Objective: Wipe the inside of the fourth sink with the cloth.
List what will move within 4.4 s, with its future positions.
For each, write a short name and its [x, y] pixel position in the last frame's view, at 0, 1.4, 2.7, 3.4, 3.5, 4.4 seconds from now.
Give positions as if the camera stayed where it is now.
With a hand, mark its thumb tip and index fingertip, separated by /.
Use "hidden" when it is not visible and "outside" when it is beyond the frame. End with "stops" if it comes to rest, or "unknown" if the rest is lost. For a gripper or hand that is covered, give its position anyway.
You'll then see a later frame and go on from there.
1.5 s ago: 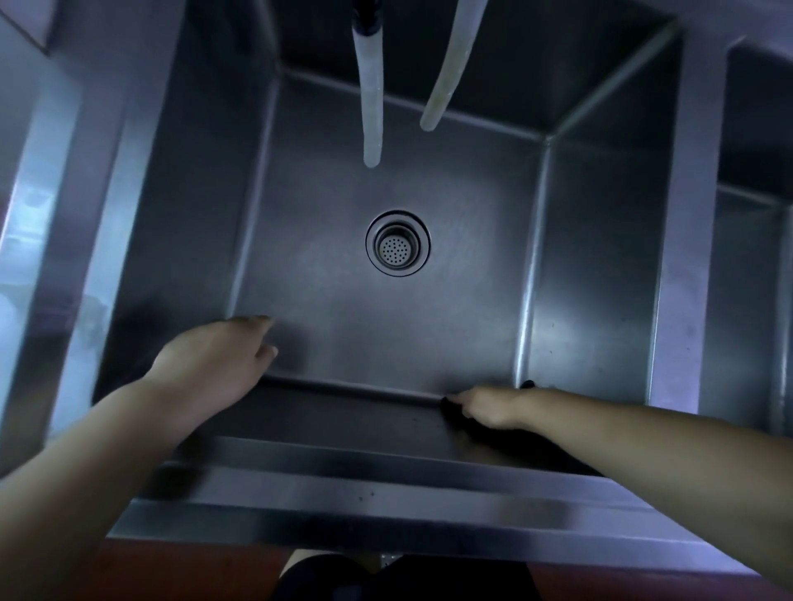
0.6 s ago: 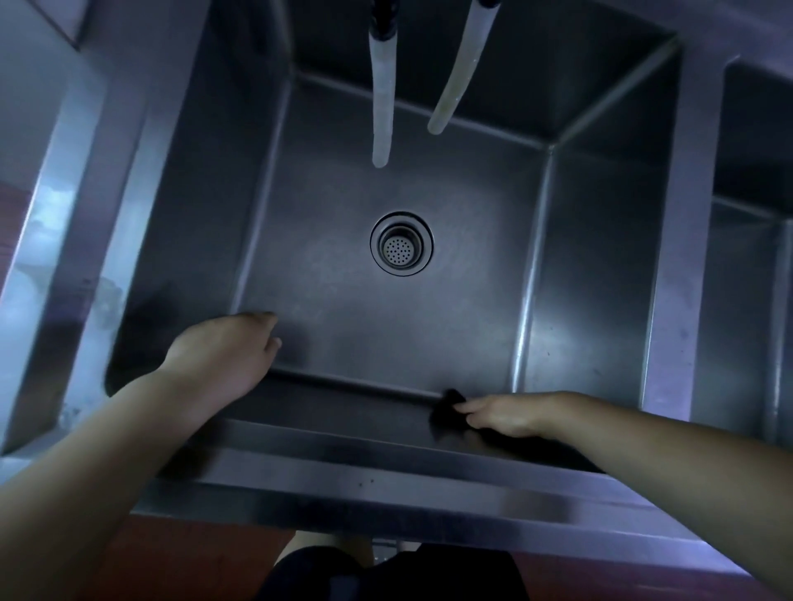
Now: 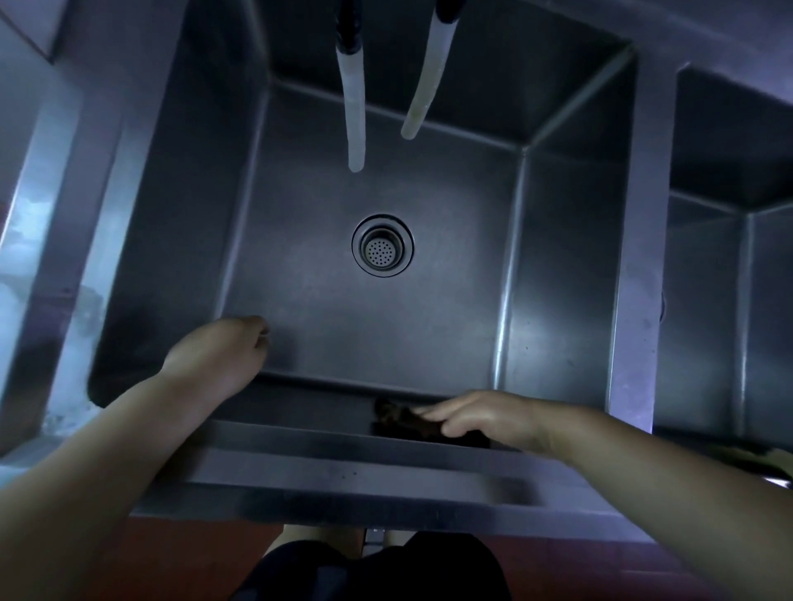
dark brown cloth: [415, 421] [407, 259] [416, 241] [417, 240] [423, 244] [396, 158]
left hand: [262, 325]/[265, 327] [328, 284]/[326, 265] [351, 266]/[365, 236] [340, 264]/[362, 230] [342, 262]/[362, 231] [303, 305]/[290, 239]
right hand: [448, 433]/[419, 419] [356, 243]/[367, 247] [354, 266]/[370, 252] [382, 260]/[372, 252] [389, 259]/[379, 252] [375, 173]/[383, 140]

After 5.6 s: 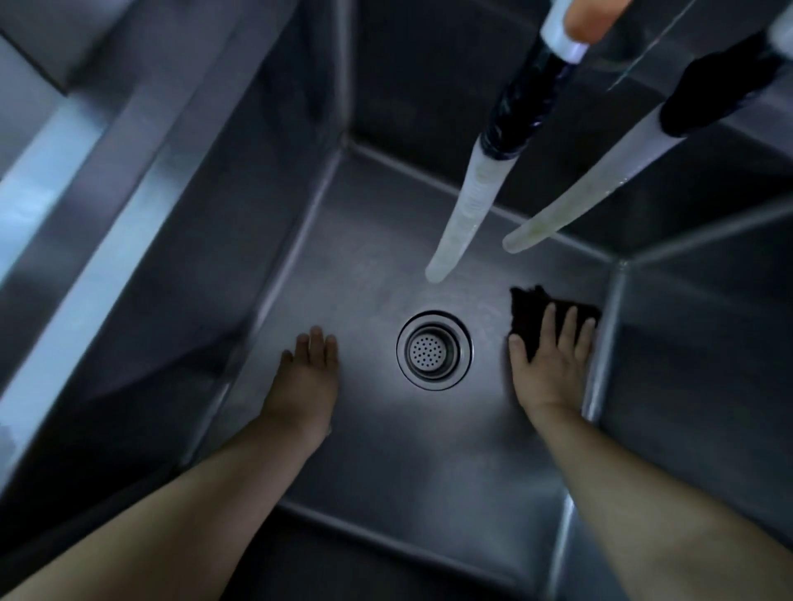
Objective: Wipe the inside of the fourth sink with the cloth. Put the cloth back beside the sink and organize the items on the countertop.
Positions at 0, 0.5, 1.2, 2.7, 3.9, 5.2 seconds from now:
dark brown cloth: [548, 322] [370, 411] [467, 444] outside hidden hidden
left hand: [326, 414]/[326, 331] [274, 451]/[271, 406] [311, 488]/[313, 433] outside/[264, 592] unknown
right hand: [512, 343]/[548, 317] [356, 458]/[368, 393] [474, 486]/[476, 423] outside unknown

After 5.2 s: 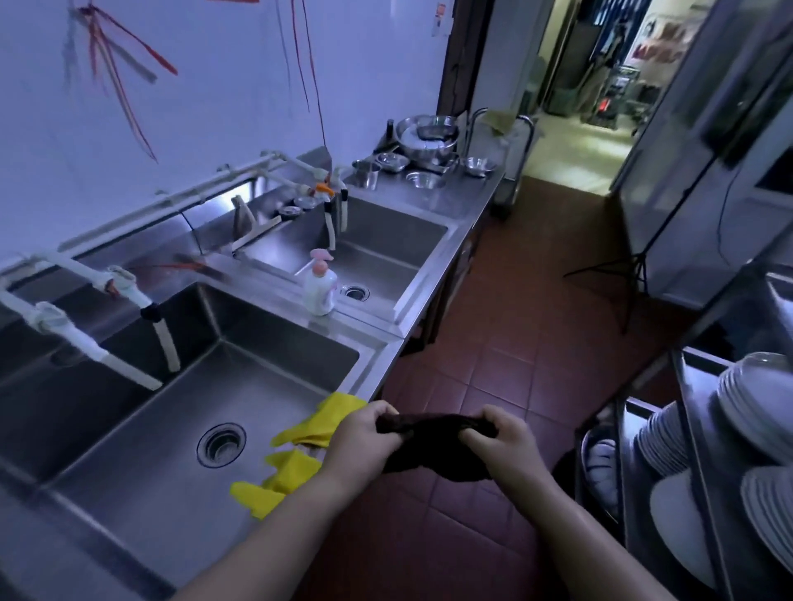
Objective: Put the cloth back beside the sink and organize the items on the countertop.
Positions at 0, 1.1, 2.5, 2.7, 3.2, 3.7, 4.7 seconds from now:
dark brown cloth: [436, 445] [450, 235] [348, 262] [346, 268] [317, 290] [364, 301] [384, 212]
left hand: [404, 433]/[403, 429] [440, 224]/[439, 229] [369, 276]/[370, 272] [364, 275]/[366, 273] [354, 284]/[354, 280] [358, 278]/[360, 272] [376, 206]/[375, 200]
right hand: [467, 432]/[465, 432] [453, 222]/[456, 225] [360, 265]/[349, 259] [353, 277]/[344, 265] [332, 297]/[316, 292] [379, 295]/[368, 296] [395, 211]/[386, 207]

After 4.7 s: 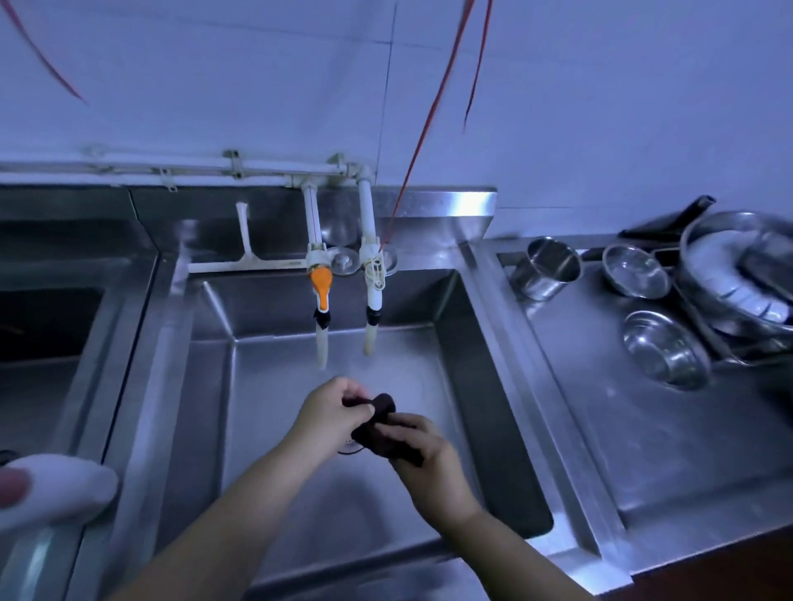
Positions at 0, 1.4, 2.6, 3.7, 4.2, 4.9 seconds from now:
dark brown cloth: [382, 427] [535, 378] [517, 371] stops
white soap bottle with pink pump: [52, 491] [52, 491] [52, 491] [117, 475] [423, 398] [430, 240]
left hand: [369, 406]/[370, 398] [496, 360]/[503, 355] [230, 501]/[229, 480] [30, 545]/[28, 531] [331, 396]/[336, 384] [373, 360]/[383, 353]
right hand: [392, 456]/[380, 429] [555, 352]/[553, 345] [285, 430]/[270, 442] [89, 468]/[113, 453] [416, 366]/[428, 357] [445, 207]/[448, 205]

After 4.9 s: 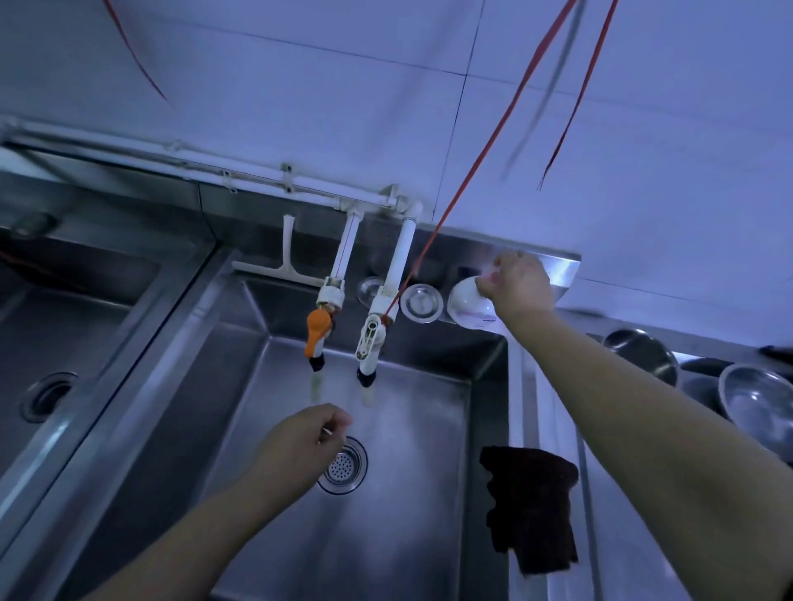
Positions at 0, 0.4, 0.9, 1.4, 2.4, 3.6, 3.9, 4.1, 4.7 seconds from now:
left hand: [340, 434]/[349, 433] [338, 431]/[348, 429] [271, 458]/[284, 445] outside outside outside outside outside outside
right hand: [494, 272]/[502, 270] [491, 268]/[491, 260] [449, 313]/[445, 315] outside outside outside outside outside outside

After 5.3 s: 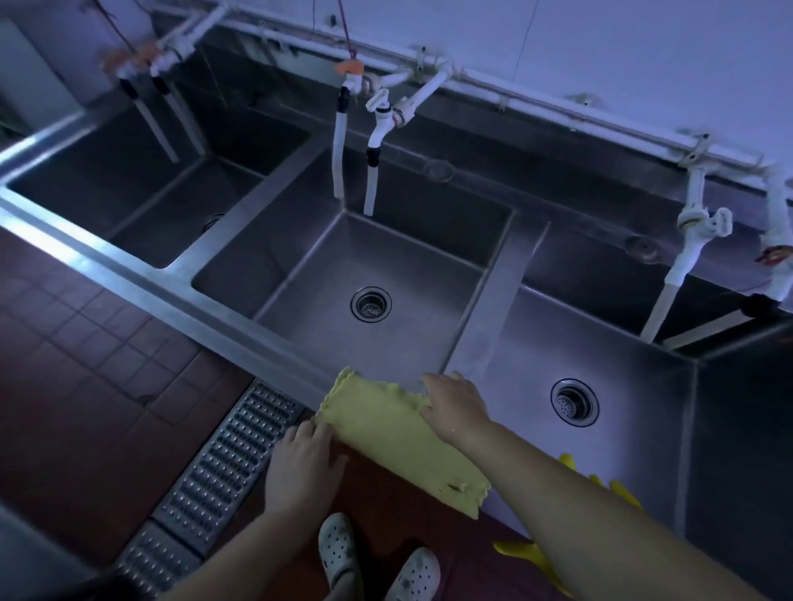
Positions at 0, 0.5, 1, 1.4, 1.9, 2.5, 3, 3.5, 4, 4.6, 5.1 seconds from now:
yellow-green cloth: [399, 436] [404, 439] [448, 347] [577, 435] outside outside outside outside outside outside outside
left hand: [344, 460]/[335, 446] [380, 449]/[378, 451] [408, 342]/[402, 313] [547, 405]/[576, 380] outside outside outside outside outside outside outside
right hand: [426, 399]/[418, 380] [424, 394]/[412, 373] [496, 357]/[498, 331] [650, 473]/[666, 479] outside outside outside outside outside outside outside

